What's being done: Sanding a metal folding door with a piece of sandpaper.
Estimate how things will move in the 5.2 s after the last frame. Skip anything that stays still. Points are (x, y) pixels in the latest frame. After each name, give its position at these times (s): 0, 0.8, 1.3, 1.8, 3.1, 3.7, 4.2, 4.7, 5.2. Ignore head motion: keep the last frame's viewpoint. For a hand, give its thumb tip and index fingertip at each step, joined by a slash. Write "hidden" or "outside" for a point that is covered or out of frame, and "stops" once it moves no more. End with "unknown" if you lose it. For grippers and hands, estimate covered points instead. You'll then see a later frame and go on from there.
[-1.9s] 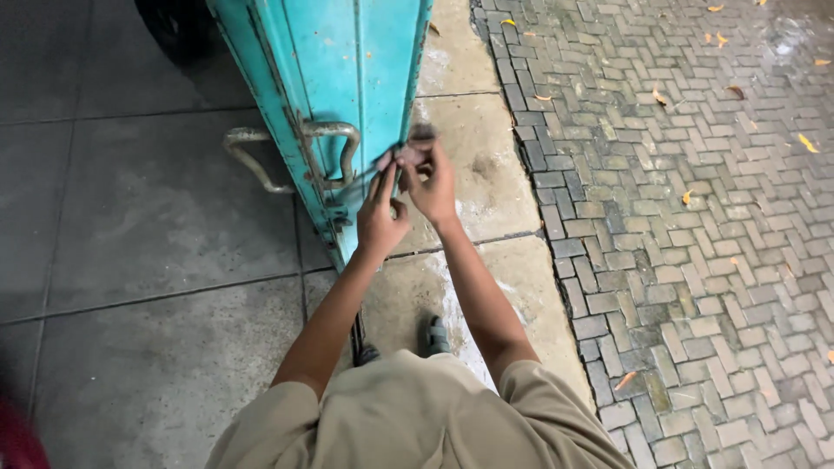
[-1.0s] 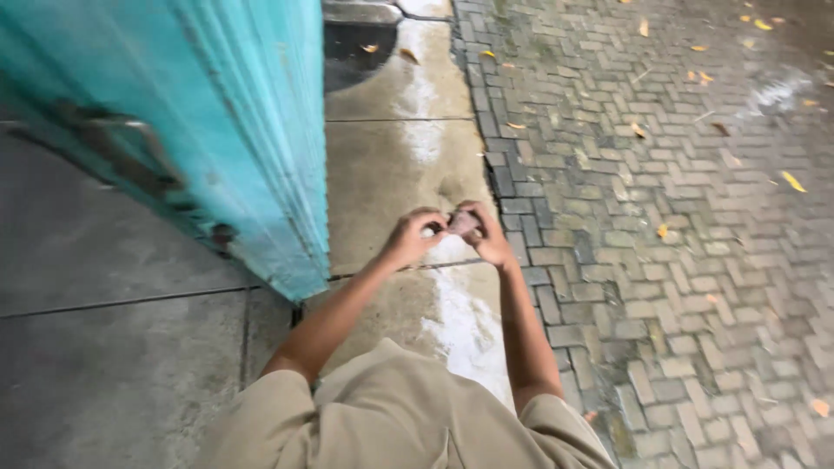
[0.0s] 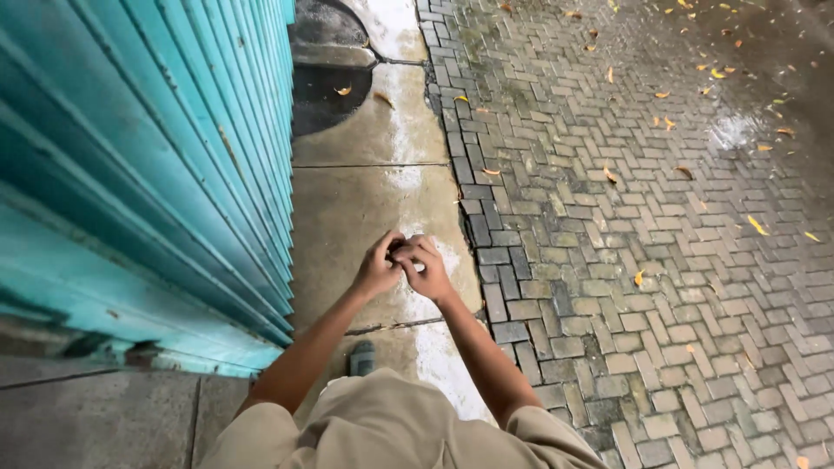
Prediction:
reddish-brown piece of sandpaper: (401, 250) (405, 189) (426, 151) (428, 119) (327, 77) outside (248, 2) outside outside
left hand: (400, 259)/(405, 240) (377, 184)/(392, 177) (404, 152)/(412, 133) (411, 109)/(424, 94) (327, 85)/(318, 60) outside (270, 17)/outside outside outside
right hand: (394, 255)/(396, 258) (431, 170)/(436, 168) (445, 138)/(450, 135) (440, 115)/(447, 108) (324, 83)/(326, 76) outside (265, 15)/outside outside outside

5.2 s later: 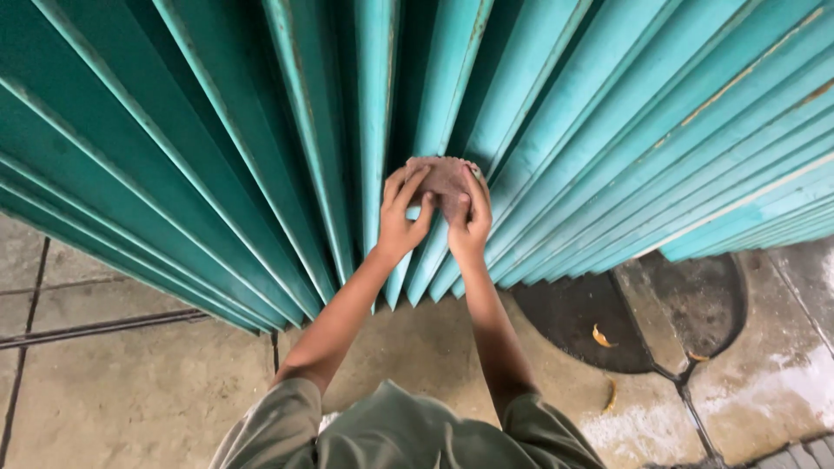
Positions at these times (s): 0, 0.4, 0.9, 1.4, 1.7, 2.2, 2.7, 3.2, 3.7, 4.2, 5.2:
reddish-brown piece of sandpaper: (442, 179) (421, 206) (433, 194) (438, 156) (422, 211) (437, 167) (436, 178) (402, 230) (383, 214) (374, 222) (371, 177)
left hand: (425, 192)/(427, 169) (414, 216)/(420, 196) (423, 193)/(424, 171) (431, 169)/(424, 140) (417, 215)/(414, 194) (429, 175)/(425, 150) (432, 192)/(431, 171) (394, 228)/(398, 223) (378, 227)/(375, 200) (369, 229)/(368, 205) (365, 197)/(369, 170)
right hand: (464, 191)/(464, 166) (431, 221)/(427, 195) (438, 190)/(439, 169) (451, 165)/(457, 138) (422, 215)/(420, 206) (446, 171)/(447, 150) (441, 182)/(447, 165) (411, 227)/(415, 214) (377, 220)/(373, 205) (371, 228)/(370, 211) (366, 199)/(364, 176)

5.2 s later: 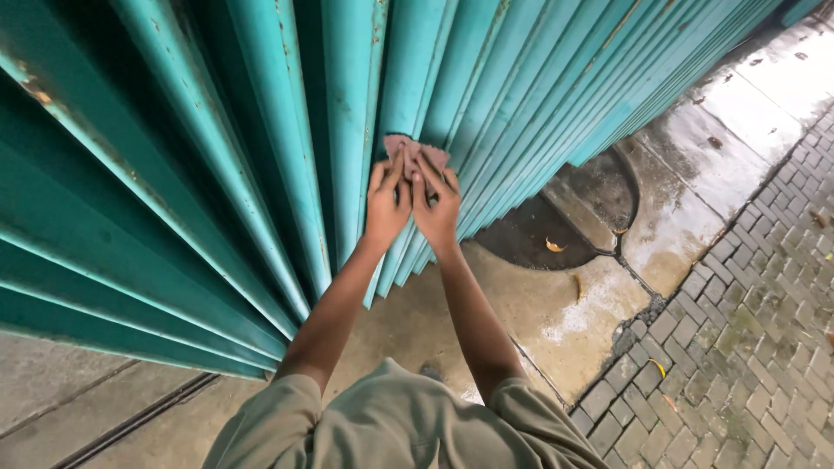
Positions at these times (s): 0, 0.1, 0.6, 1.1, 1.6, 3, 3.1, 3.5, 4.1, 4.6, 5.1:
reddish-brown piece of sandpaper: (413, 154) (409, 165) (412, 163) (406, 188) (405, 206) (361, 220) (364, 209) (376, 224) (380, 216) (386, 198) (393, 198)
left hand: (401, 177)/(403, 149) (399, 188)/(400, 162) (396, 184)/(395, 158) (404, 207)/(405, 185) (407, 222)/(406, 206) (364, 239)/(361, 218) (365, 233)/(358, 210) (376, 237)/(371, 220) (387, 226)/(371, 212) (389, 220)/(376, 205) (384, 226)/(373, 206)
right hand: (422, 173)/(420, 152) (411, 178)/(411, 162) (426, 171)/(429, 151) (415, 191)/(411, 180) (413, 208)/(413, 196) (372, 223)/(371, 217) (380, 208)/(376, 197) (383, 224)/(378, 220) (386, 218)/(379, 207) (390, 202)/(386, 186) (397, 196)/(392, 177)

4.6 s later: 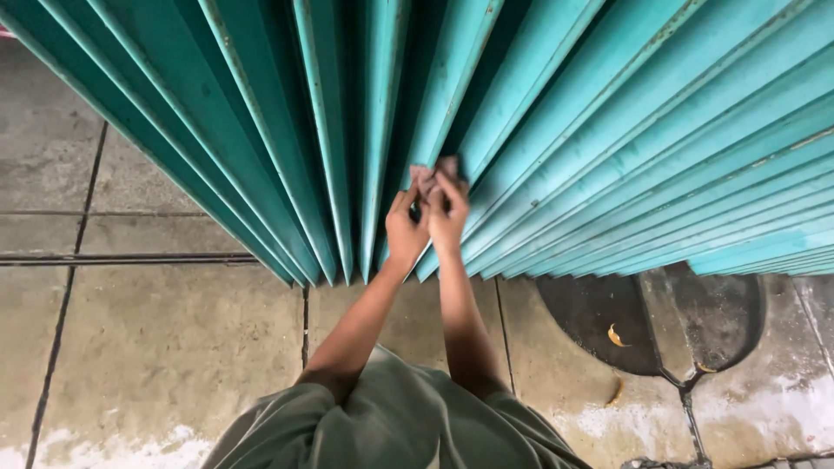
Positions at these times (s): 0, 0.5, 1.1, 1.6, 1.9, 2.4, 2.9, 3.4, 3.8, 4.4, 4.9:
reddish-brown piece of sandpaper: (433, 180) (437, 182) (401, 172) (325, 194) (393, 194) (405, 207) (421, 199) (433, 203) (397, 212) (316, 199) (317, 206)
left hand: (424, 202)/(420, 182) (415, 204)/(414, 180) (366, 195)/(375, 182) (290, 174)/(290, 176) (353, 207)/(346, 211) (365, 221)/(372, 219) (393, 199)/(397, 199) (402, 196)/(406, 197) (369, 201)/(373, 194) (279, 200)/(279, 197) (273, 205)/(272, 206)
right hand: (435, 186)/(438, 169) (443, 183)/(446, 162) (411, 181)/(413, 164) (357, 197)/(357, 191) (422, 197)/(423, 189) (437, 205)/(439, 200) (449, 201)/(450, 198) (464, 201)/(465, 196) (430, 210)/(433, 204) (355, 209)/(354, 205) (354, 213)/(361, 211)

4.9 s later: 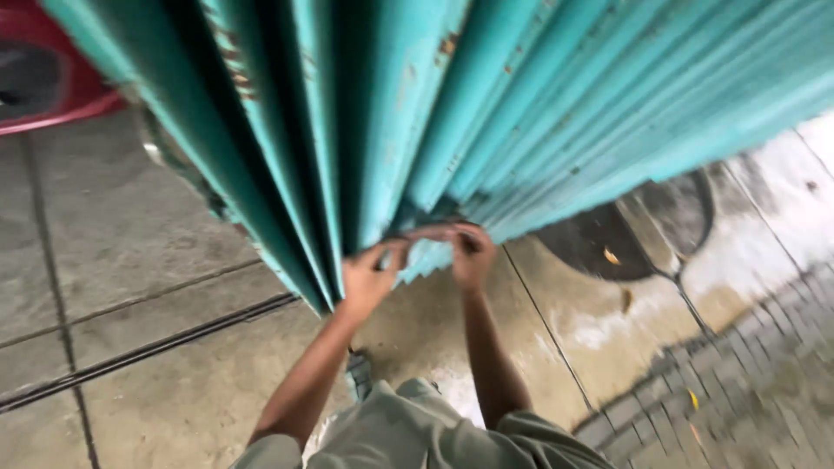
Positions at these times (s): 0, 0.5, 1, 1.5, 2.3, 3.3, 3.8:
reddish-brown piece of sandpaper: (427, 233) (414, 245) (362, 286) (261, 244) (244, 263) (252, 242) (239, 244)
left hand: (399, 247)/(403, 248) (380, 250)/(385, 253) (322, 298)/(328, 302) (195, 237)/(201, 234) (236, 258)/(238, 256) (211, 222)/(216, 227) (203, 231)/(203, 231)
right hand: (451, 228)/(457, 224) (446, 229)/(450, 224) (396, 268)/(396, 265) (325, 245)/(306, 234) (251, 274)/(253, 269) (292, 254)/(293, 240) (252, 251)/(272, 235)

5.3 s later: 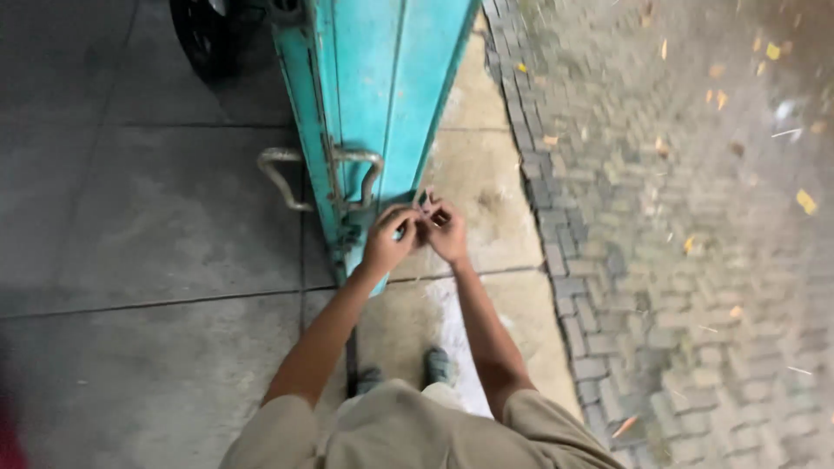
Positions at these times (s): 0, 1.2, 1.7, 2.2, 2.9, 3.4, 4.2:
reddish-brown piece of sandpaper: (422, 207) outside outside outside outside hidden hidden
left hand: (412, 217)/(418, 215) outside outside outside outside unknown
right hand: (417, 215)/(427, 214) outside outside outside outside unknown

